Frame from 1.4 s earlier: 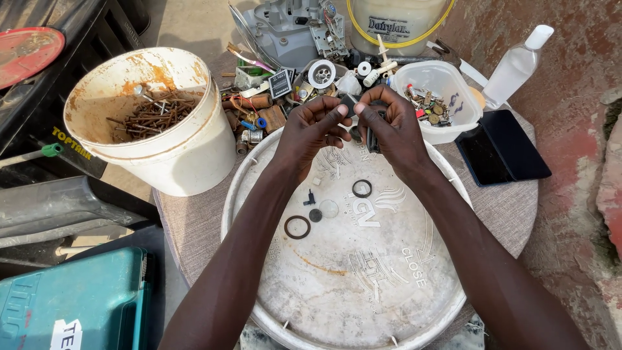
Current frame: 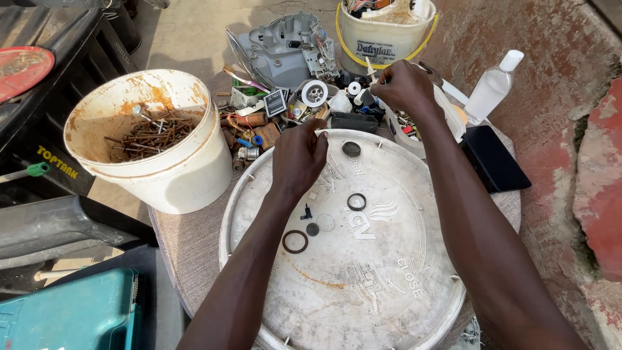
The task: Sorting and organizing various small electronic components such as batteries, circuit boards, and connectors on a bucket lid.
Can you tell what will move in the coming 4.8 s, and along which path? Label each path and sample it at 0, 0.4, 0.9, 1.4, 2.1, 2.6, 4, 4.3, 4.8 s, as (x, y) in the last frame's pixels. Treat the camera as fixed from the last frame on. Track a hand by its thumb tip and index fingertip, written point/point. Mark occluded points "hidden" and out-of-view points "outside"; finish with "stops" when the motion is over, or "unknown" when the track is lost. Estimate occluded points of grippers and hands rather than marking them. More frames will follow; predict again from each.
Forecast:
black round cap: (351, 149) (351, 149) (351, 149) (373, 192) (346, 214) hidden (351, 180) hidden hidden
small white plastic piece: (313, 195) (313, 195) (313, 195) (313, 195) (313, 195) hidden (332, 158) hidden hidden
pale green plastic piece: hidden hidden (283, 210) (283, 210) hidden hidden hidden (256, 207) (244, 176)
left hand: (323, 135)/(327, 128) (318, 137)/(320, 131) (300, 133)/(304, 127) (280, 201)/(291, 180) (296, 250)/(294, 237) (299, 253)/(291, 237) (281, 188)/(285, 189) (266, 181)/(271, 182) (267, 126)/(268, 119)
right hand: (376, 91)/(379, 95) (359, 80)/(368, 79) (353, 144)/(346, 133) (360, 206)/(361, 193) (326, 228)/(330, 224) (322, 242)/(321, 235) (329, 155)/(322, 159) (300, 170)/(299, 160) (310, 157)/(310, 154)

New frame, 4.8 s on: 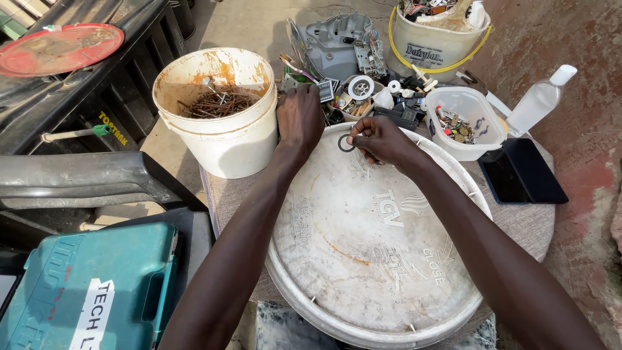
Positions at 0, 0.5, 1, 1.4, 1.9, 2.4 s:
pale green plastic piece: (288, 149) (280, 128) stops
left hand: (313, 108)/(316, 102) (351, 174)/(357, 165) (346, 181)/(356, 171) (344, 177)/(356, 164) stops
right hand: (350, 141)/(350, 139) (310, 84)/(313, 84) (284, 100)/(274, 85) (359, 88)/(353, 79) (352, 120)/(353, 123) (352, 112)/(356, 115)

